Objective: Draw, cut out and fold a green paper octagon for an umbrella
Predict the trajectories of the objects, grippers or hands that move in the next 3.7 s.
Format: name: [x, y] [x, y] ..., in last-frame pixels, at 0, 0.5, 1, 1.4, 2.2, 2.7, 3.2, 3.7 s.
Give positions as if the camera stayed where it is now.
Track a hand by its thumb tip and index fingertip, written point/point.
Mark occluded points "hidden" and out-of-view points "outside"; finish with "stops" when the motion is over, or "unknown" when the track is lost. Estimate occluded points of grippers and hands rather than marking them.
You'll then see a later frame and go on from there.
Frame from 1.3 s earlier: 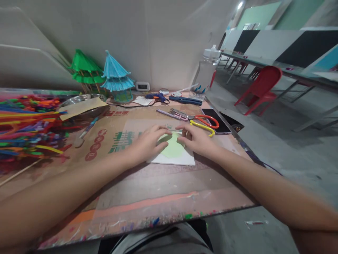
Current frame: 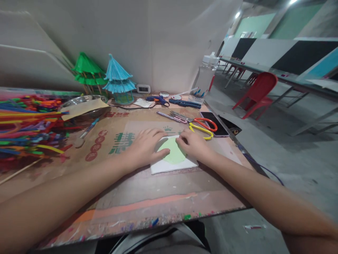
blue hot glue gun: [158, 99] [158, 99] [158, 99] [158, 99] [158, 99] [157, 98] [161, 87] [167, 84]
left hand: [168, 150]/[168, 138] [165, 147]/[166, 137] [165, 149]/[166, 137] [165, 149]/[168, 139] [166, 152]/[176, 147] [168, 151]/[179, 145] [172, 148]/[179, 144] [170, 143]/[171, 145]
right hand: [176, 139]/[180, 145] [180, 138]/[185, 146] [178, 141]/[183, 147] [177, 141]/[183, 146] [177, 117]/[177, 119] [157, 98]/[160, 96] [157, 94]/[160, 93] [162, 91]/[162, 95]

